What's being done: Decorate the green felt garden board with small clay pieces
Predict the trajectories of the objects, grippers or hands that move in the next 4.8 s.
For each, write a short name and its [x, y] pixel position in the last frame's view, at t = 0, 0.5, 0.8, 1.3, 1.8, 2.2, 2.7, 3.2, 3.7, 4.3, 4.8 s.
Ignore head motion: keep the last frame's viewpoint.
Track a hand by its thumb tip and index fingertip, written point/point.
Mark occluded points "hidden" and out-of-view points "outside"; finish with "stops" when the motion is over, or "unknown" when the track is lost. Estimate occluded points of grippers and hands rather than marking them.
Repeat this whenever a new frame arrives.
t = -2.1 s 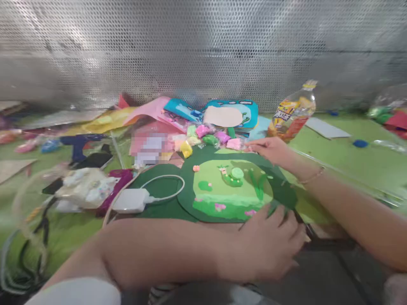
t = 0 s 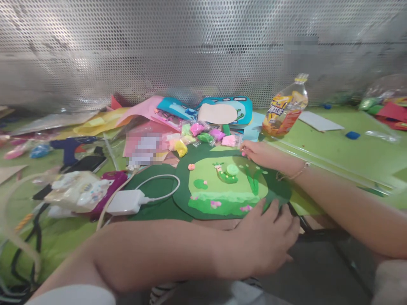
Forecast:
small pink clay ball: [244, 152] [241, 155] [237, 153] [236, 153] [241, 149] [250, 144] [245, 144] [243, 145] [243, 145] [242, 155] [242, 157]
right hand: [245, 150]/[240, 152] [243, 154]/[242, 158] [245, 146]/[240, 148] [235, 154]/[234, 154] [238, 150]/[236, 148] [239, 149]/[241, 146] [242, 144]/[233, 140] [244, 142]/[240, 150] [243, 144]/[241, 151] [241, 155]/[239, 156] [250, 156]/[239, 159]

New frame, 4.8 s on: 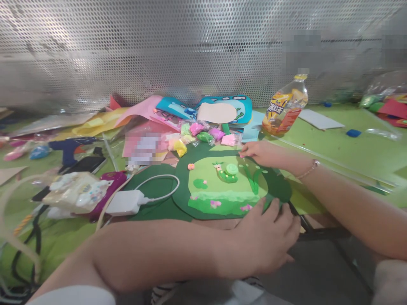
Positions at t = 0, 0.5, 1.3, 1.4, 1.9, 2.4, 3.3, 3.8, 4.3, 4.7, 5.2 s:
pink clay sculpting tool: hidden hidden hidden hidden hidden hidden hidden hidden hidden [273, 139] [258, 144]
left hand: [294, 257]/[299, 218] [293, 256]/[300, 217] [293, 256]/[299, 217] [294, 256]/[299, 217] [294, 257]/[300, 218] [294, 257]/[300, 218] [293, 255]/[300, 218] [293, 255]/[299, 218] [291, 255]/[298, 218] [289, 242]/[298, 220] [286, 237]/[298, 223]
right hand: [250, 155]/[239, 159] [264, 160]/[237, 157] [265, 162]/[239, 155] [266, 162]/[239, 155] [263, 163]/[239, 156] [258, 164]/[235, 156] [243, 154]/[241, 157] unknown

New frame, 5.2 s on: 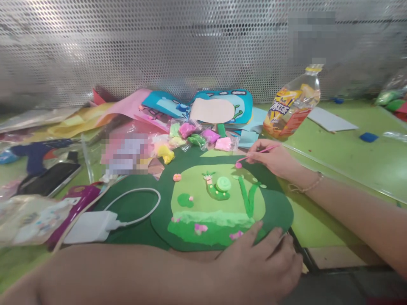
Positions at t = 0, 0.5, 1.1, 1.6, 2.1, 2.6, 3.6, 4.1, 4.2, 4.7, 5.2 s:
left hand: [284, 279]/[299, 259] [286, 280]/[299, 257] [286, 280]/[300, 257] [286, 279]/[301, 258] [286, 279]/[300, 257] [287, 284]/[301, 258] [286, 287]/[302, 258] [287, 286]/[301, 258] [286, 283]/[300, 257] [286, 284]/[300, 258] [288, 288]/[301, 259]
right hand: [245, 154]/[251, 155] [244, 154]/[249, 156] [243, 154]/[248, 156] [242, 157]/[246, 159] [243, 152]/[247, 156] [242, 161]/[245, 160] [244, 161]/[246, 161] [244, 161]/[246, 163] [244, 162]/[246, 163] [245, 159]/[247, 159] [243, 155]/[251, 150]

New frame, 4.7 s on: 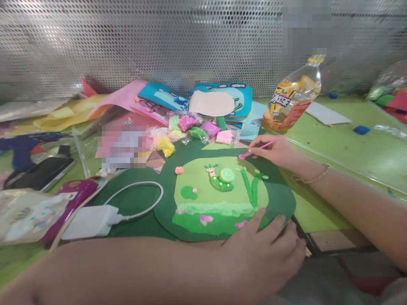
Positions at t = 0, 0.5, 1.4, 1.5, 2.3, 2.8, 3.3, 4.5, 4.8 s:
pink clay sculpting tool: [258, 148] [258, 143] [250, 139] [250, 139] [248, 141] [248, 141] [251, 138] stops
right hand: [248, 150]/[249, 151] [246, 146]/[253, 142] [242, 139]/[241, 140] [242, 139]/[240, 141] [240, 141]/[239, 143] [242, 138]/[242, 141] [244, 134]/[244, 140] [245, 136]/[247, 140] [244, 138]/[247, 141]

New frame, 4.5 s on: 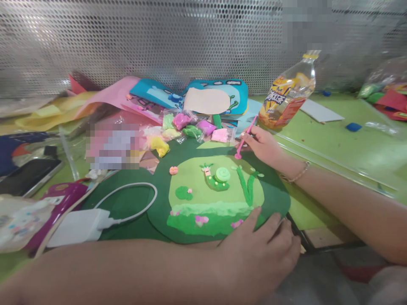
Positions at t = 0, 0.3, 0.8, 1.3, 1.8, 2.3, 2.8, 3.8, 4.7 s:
pink clay sculpting tool: [247, 136] [246, 137] [243, 136] [239, 138] [239, 138] [244, 136] [253, 137] [252, 142] [252, 137]
right hand: [240, 135]/[242, 138] [239, 136]/[242, 140] [237, 139]/[242, 143] [234, 139]/[242, 144] [233, 139]/[242, 146] [237, 134]/[242, 143] [242, 145]/[245, 148] [241, 150]/[242, 155] [242, 141]/[243, 146]

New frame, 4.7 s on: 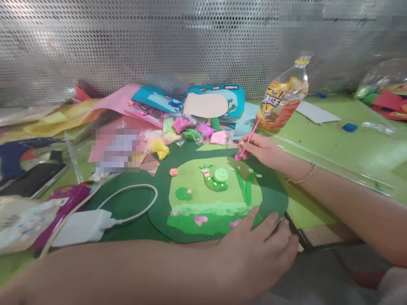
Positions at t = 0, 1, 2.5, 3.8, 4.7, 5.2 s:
pink clay sculpting tool: [249, 139] [246, 137] [250, 139] [246, 141] [244, 139] [240, 140]
left hand: [284, 266]/[297, 238] [237, 158]/[233, 157] [235, 162]/[236, 159] [234, 160]/[237, 156] [235, 162]/[236, 158] [235, 161]/[236, 159]

